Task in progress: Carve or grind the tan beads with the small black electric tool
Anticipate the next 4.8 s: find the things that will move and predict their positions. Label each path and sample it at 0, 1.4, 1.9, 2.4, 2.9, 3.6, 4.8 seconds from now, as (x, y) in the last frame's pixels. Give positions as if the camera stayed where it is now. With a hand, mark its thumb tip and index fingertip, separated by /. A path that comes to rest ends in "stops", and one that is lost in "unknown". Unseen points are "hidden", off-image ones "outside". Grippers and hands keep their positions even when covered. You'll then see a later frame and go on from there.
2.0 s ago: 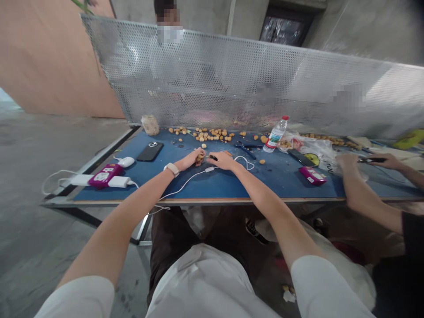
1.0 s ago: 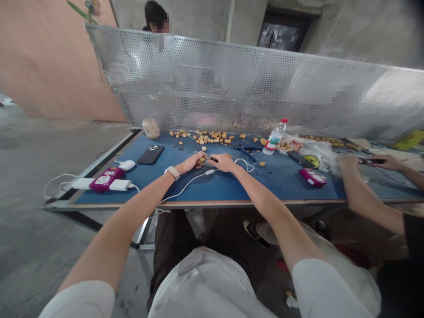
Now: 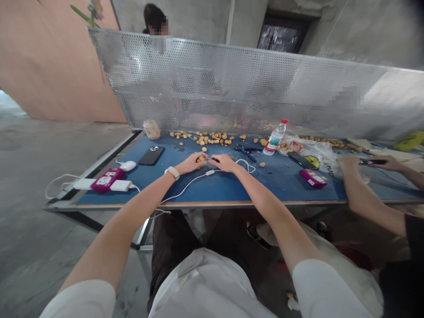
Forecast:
left hand: (208, 162)/(207, 159) (208, 162)/(208, 158) (208, 163)/(208, 160) (204, 163)/(205, 159) (211, 166)/(209, 164) (202, 158)/(202, 157) (204, 165)/(197, 162)

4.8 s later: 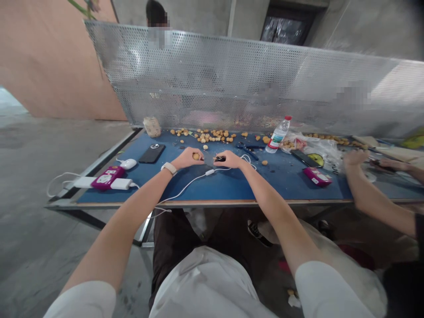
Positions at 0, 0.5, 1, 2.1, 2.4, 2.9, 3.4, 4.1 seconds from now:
small black electric carving tool: (221, 159) (219, 159) (219, 160) (218, 161) (217, 163) (214, 167) (219, 158) (218, 158)
tan bead: (196, 156) (196, 153) (197, 155) (197, 156) (194, 151) (201, 149) (200, 153) (202, 156)
left hand: (205, 163)/(199, 160) (206, 159)/(198, 158) (208, 159)/(199, 158) (209, 161)/(200, 159) (199, 150)/(198, 151) (205, 154)/(204, 148) (207, 158)/(204, 152) (211, 160)/(208, 157)
right hand: (212, 164)/(215, 165) (212, 164)/(212, 164) (211, 164)/(212, 164) (210, 165)/(212, 165) (208, 173)/(210, 170) (207, 177)/(209, 174) (209, 160)/(214, 164) (209, 157)/(214, 164)

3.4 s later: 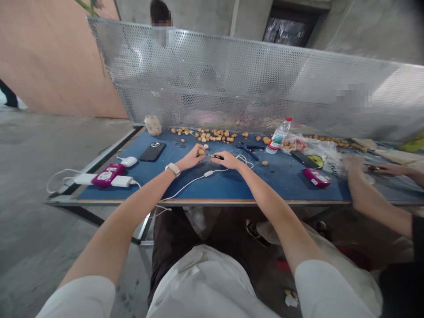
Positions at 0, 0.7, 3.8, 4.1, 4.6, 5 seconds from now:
small black electric carving tool: (219, 157) (218, 157) (219, 169) (219, 169) (216, 171) (219, 160)
tan bead: (201, 152) (203, 155) (201, 156) (199, 162) (195, 160) (205, 168)
left hand: (207, 157)/(204, 151) (211, 160)/(208, 156) (200, 157)/(203, 160) (203, 167)/(203, 169) (202, 167)/(199, 168) (213, 176)/(204, 174)
right hand: (209, 159)/(214, 164) (209, 156)/(214, 163) (231, 163)/(221, 153) (214, 153)/(207, 144) (213, 172)/(208, 168) (217, 164)/(219, 164)

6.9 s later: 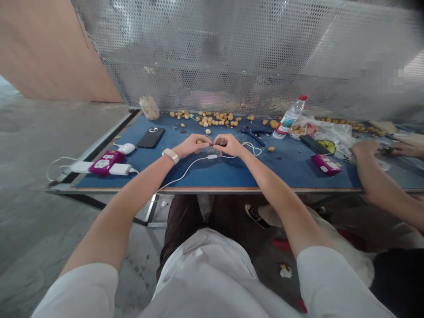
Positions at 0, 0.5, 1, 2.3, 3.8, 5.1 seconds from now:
left hand: (212, 146)/(211, 146) (213, 145)/(212, 146) (213, 143)/(211, 145) (206, 138)/(207, 136) (215, 134)/(214, 134) (217, 136)/(213, 136)
right hand: (211, 148)/(215, 147) (211, 148)/(213, 147) (211, 146)/(214, 146) (215, 141)/(218, 143) (213, 134)/(210, 135) (210, 132)/(209, 131)

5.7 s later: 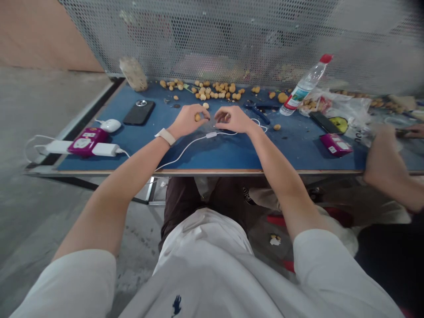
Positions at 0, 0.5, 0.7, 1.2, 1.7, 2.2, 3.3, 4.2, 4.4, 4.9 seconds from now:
tan bead: (197, 117) (195, 117) (194, 116) (194, 116) (193, 115) (194, 115) (203, 126) (202, 116) stops
left hand: (210, 121)/(209, 120) (207, 122)/(205, 121) (211, 120)/(205, 121) (208, 121)/(206, 120) (208, 119)/(205, 118) (209, 118)/(205, 118) (210, 133)/(206, 131) (212, 123)/(209, 115) (210, 123)/(208, 117) (207, 125)/(208, 119)
right hand: (211, 129)/(213, 121) (214, 129)/(215, 124) (214, 128)/(216, 122) (215, 127)/(215, 122) (213, 124)/(213, 117) (212, 124)/(212, 117) (216, 121)/(219, 115) (205, 121)/(211, 126) stops

